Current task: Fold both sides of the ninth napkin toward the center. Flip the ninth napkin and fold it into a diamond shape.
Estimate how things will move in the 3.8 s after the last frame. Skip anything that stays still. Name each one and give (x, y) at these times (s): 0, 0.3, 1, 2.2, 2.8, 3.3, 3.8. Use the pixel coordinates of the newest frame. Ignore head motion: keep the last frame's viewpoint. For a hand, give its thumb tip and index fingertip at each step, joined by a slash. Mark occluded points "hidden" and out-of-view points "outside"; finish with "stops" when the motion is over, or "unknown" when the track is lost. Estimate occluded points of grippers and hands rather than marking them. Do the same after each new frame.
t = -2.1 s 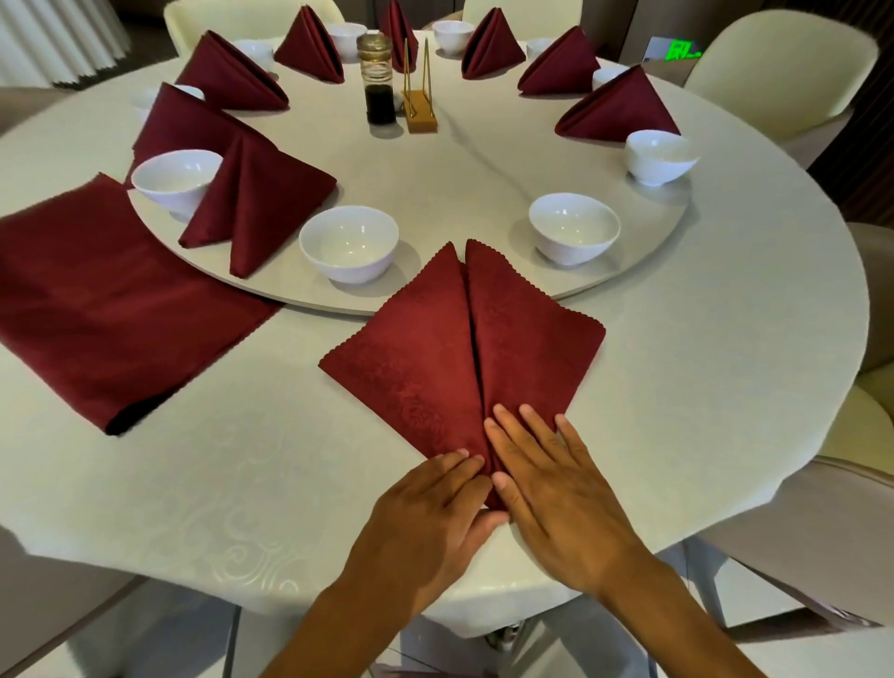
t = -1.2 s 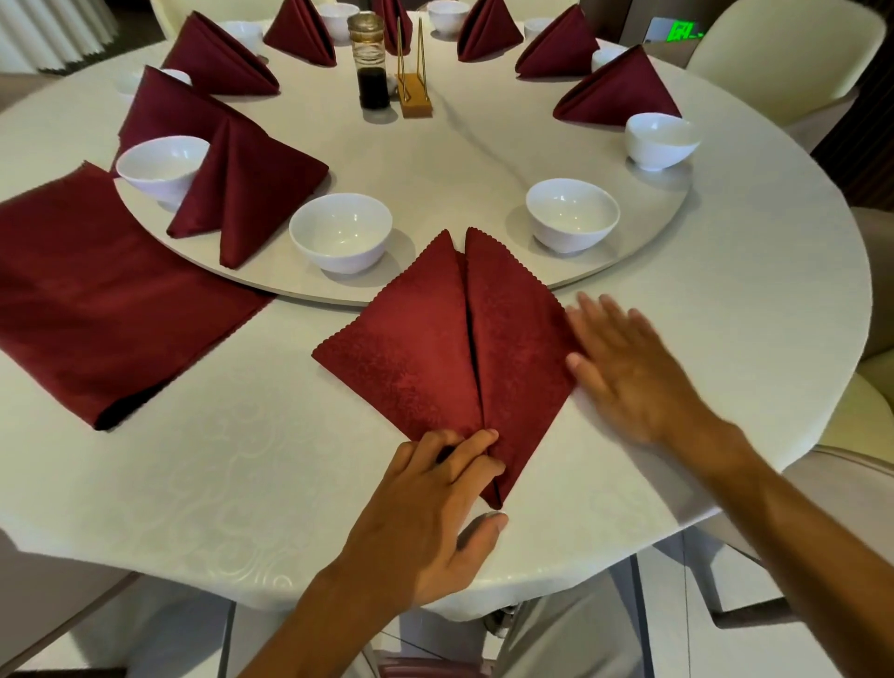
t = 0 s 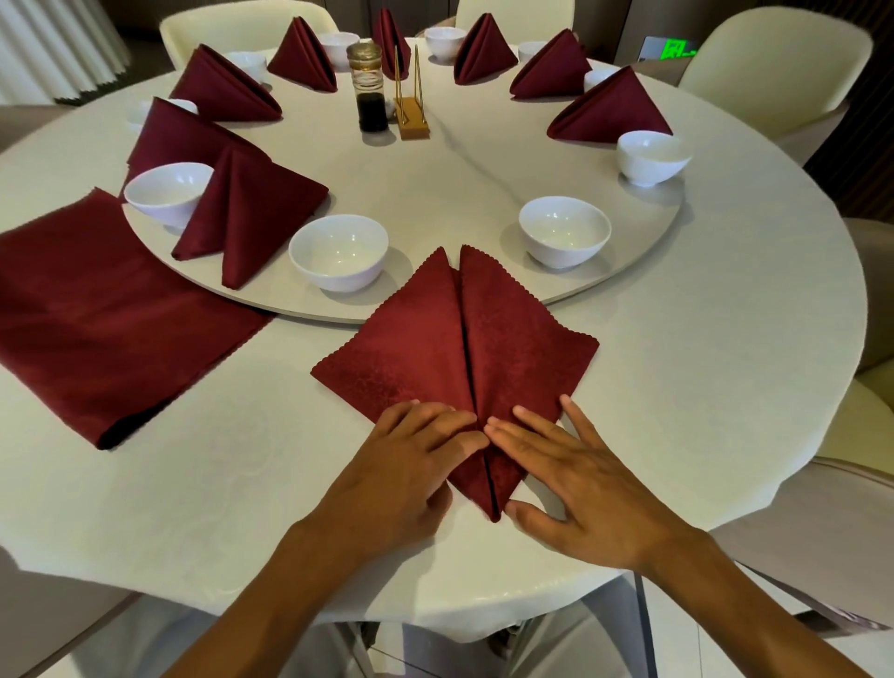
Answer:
dark red cloth napkin: (461, 363) (459, 358) (483, 386) (479, 474) (472, 492) (469, 498) (472, 499)
left hand: (454, 480)/(481, 433) (459, 462)/(494, 417) (473, 414)/(495, 412) (411, 397)/(422, 369) (449, 381)/(458, 344) (358, 460)/(372, 407) (462, 412)/(463, 360)
right hand: (505, 498)/(490, 423) (510, 482)/(493, 415) (566, 414)/(540, 400) (535, 377)/(528, 380) (487, 358)/(484, 328) (466, 379)/(468, 332) (469, 379)/(468, 333)

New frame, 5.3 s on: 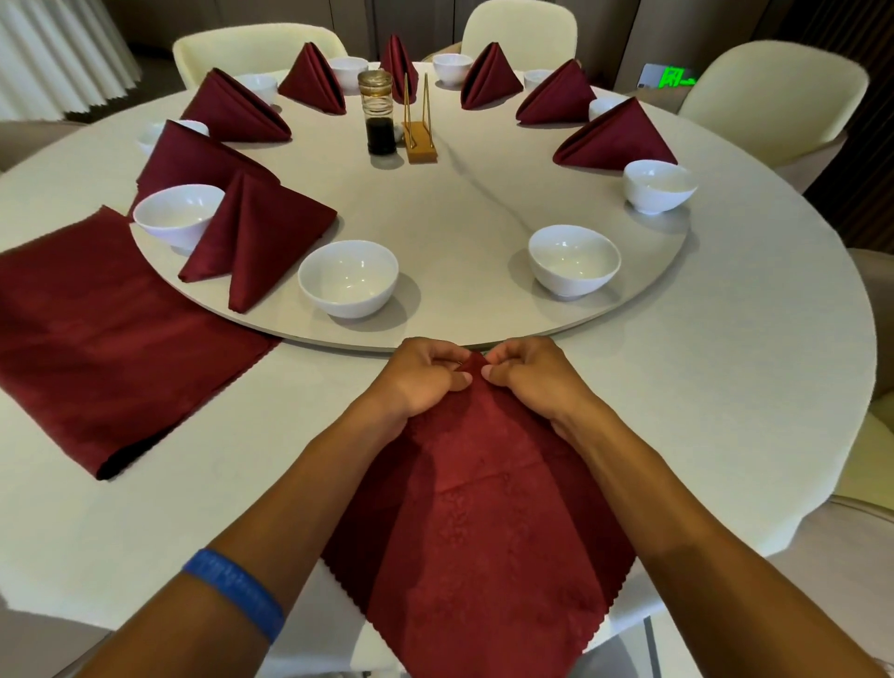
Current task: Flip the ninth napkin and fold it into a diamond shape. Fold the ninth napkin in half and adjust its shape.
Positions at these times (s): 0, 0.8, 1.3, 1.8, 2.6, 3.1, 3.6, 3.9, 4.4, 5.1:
dark red cloth napkin: (482, 510) (482, 527) (468, 446) (470, 507) (468, 499) (460, 474) (477, 471) (479, 477) (484, 472) (466, 474)
left hand: (470, 378)/(474, 359) (403, 439)/(411, 436) (398, 381)/(401, 366) (376, 481)/(390, 466) (447, 537)/(456, 481) (434, 505)/(443, 458) (451, 486)/(451, 432) (482, 496)/(479, 438) (482, 490)/(477, 430) (411, 486)/(417, 438)
right hand: (484, 371)/(479, 367) (536, 427)/(531, 427) (516, 365)/(509, 363) (558, 491)/(545, 485) (498, 546)/(481, 501) (460, 560)/(464, 498) (456, 566)/(471, 504) (502, 525)/(480, 479) (536, 489)/(541, 421) (480, 560)/(495, 499)

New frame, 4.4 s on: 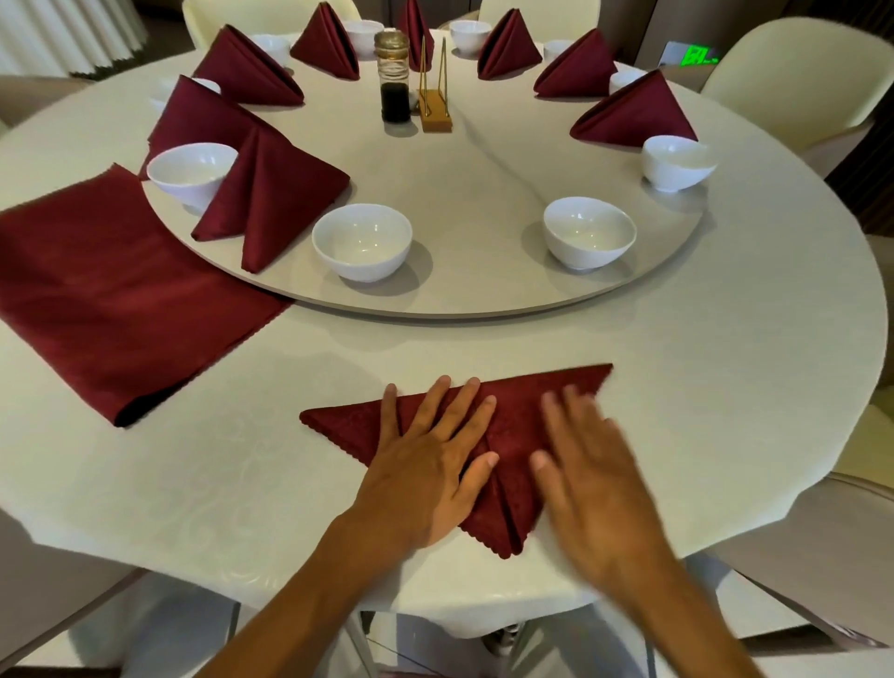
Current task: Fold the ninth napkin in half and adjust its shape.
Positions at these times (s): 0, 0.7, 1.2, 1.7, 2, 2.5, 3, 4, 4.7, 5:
dark red cloth napkin: (492, 433) (474, 434) (477, 432) (473, 433) (500, 430) (469, 416) (458, 419) (457, 412) (459, 417) (464, 421)
left hand: (490, 450)/(485, 395) (420, 443)/(426, 399) (455, 404)/(479, 386) (445, 399)/(492, 374) (495, 385)/(545, 334) (435, 443)/(433, 398) (377, 476)/(373, 462) (449, 418)/(454, 379) (408, 420)/(414, 385) (444, 403)/(438, 384)
right hand: (544, 448)/(550, 386) (485, 514)/(501, 460) (485, 515)/(501, 460) (494, 516)/(503, 449) (497, 427)/(487, 401) (512, 442)/(518, 381) (560, 446)/(545, 441) (444, 403)/(456, 354) (519, 436)/(525, 373) (526, 438)/(538, 389)

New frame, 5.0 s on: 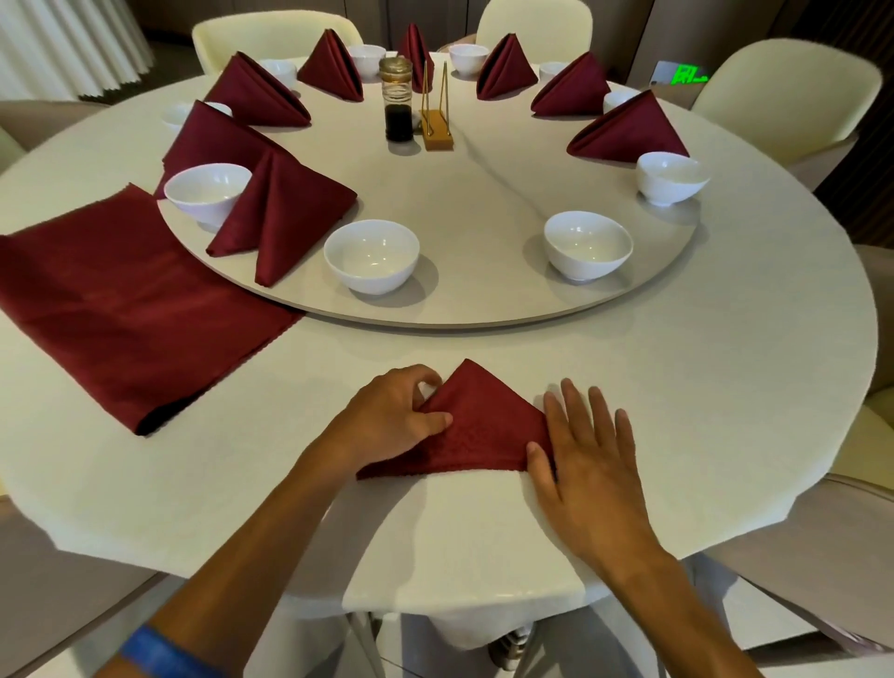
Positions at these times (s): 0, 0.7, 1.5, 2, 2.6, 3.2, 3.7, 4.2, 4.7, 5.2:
dark red cloth napkin: (472, 426) (503, 444) (501, 445) (497, 454) (505, 451) (506, 243) (492, 222) (487, 221) (483, 221) (228, 187)
left hand: (453, 409)/(446, 392) (466, 429)/(470, 360) (460, 485)/(466, 430) (453, 495)/(462, 448) (432, 464)/(460, 422) (538, 318)/(510, 275) (513, 285)/(487, 214) (486, 285)/(471, 270) (468, 292)/(441, 259) (528, 354)/(505, 348)
right hand: (533, 441)/(542, 396) (521, 417)/(495, 405) (554, 450)/(551, 404) (552, 447)/(549, 404) (509, 432)/(501, 405) (503, 262)/(524, 263) (482, 247)/(498, 217) (496, 286)/(505, 275) (510, 292)/(520, 296) (591, 334)/(598, 304)

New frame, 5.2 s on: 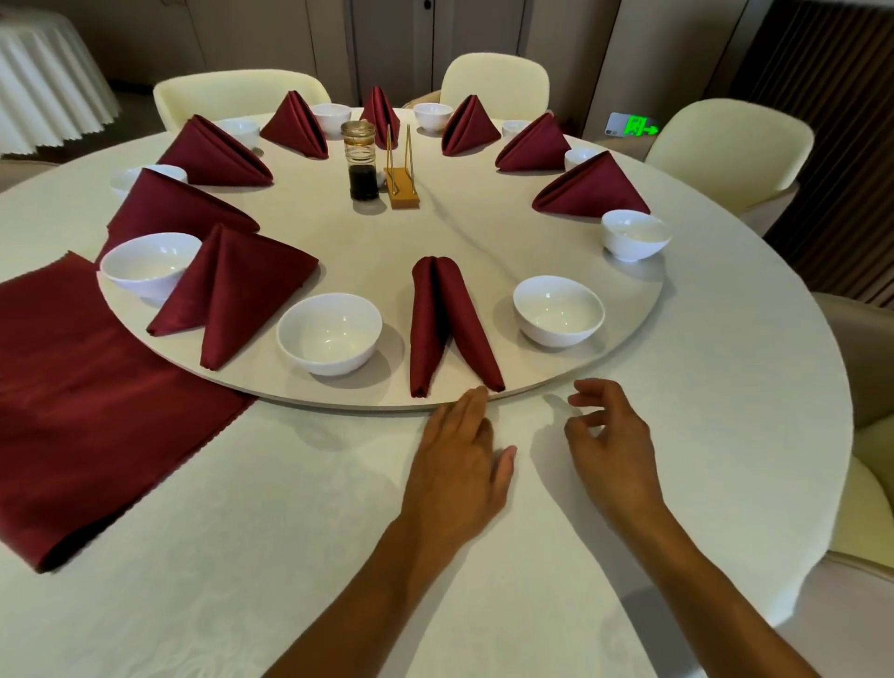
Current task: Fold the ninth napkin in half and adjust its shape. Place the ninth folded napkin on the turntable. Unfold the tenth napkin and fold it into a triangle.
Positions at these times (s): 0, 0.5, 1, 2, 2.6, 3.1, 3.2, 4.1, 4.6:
dark red cloth napkin: (81, 403) (81, 403) (39, 381) (367, 566) (352, 592) (352, 625) (353, 619) (346, 628) (372, 532)
left hand: (504, 439)/(480, 426) (419, 432)/(390, 443) (141, 482)/(120, 463) (374, 573)/(379, 480) outside (369, 549)/(370, 482) (357, 558)/(363, 481) (321, 507)/(316, 507) (330, 430)/(319, 392)
right hand: (570, 412)/(575, 380) (605, 385)/(606, 358) (482, 409)/(494, 366) (467, 539)/(449, 476) (517, 492)/(474, 458) (510, 425)/(524, 382) (517, 417)/(526, 378) (543, 507)/(554, 506) (485, 362)/(479, 338)

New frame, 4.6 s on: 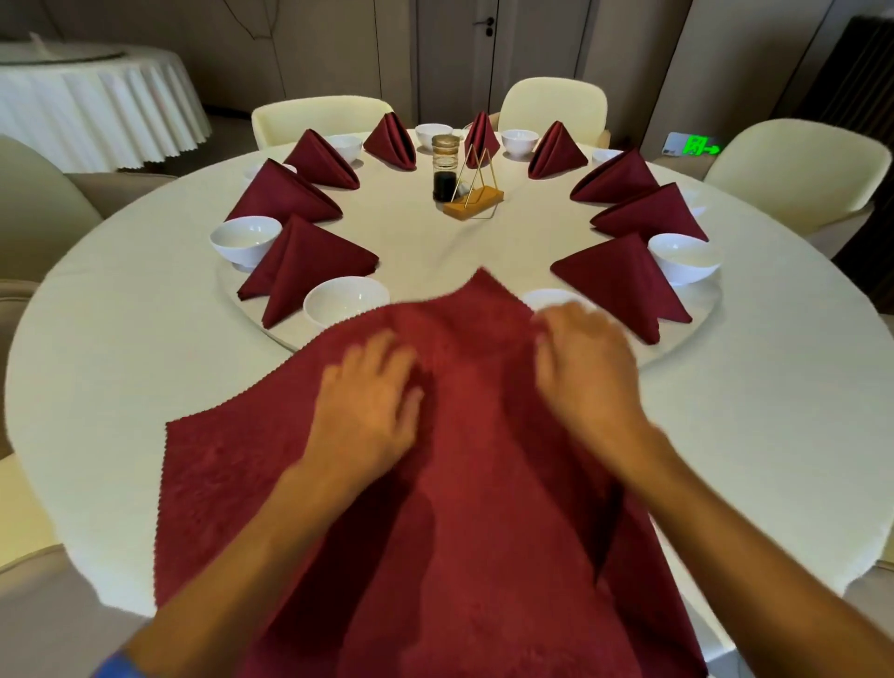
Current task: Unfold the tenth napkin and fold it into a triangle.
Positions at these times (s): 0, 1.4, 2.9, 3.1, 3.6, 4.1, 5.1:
dark red cloth napkin: (440, 489) (490, 522) (494, 469) (490, 477) (482, 467) (476, 465) (472, 462)
left hand: (413, 395)/(404, 365) (477, 408)/(461, 365) (395, 563)/(417, 536) (423, 496)/(419, 465) (401, 393)/(408, 367) (391, 380)/(403, 368) (485, 548)/(488, 503)
right hand: (547, 348)/(543, 328) (610, 453)/(604, 410) (583, 536)/(572, 525) (540, 466)/(538, 429) (492, 372)/(506, 341) (491, 370)/(506, 338) (750, 524)/(755, 471)

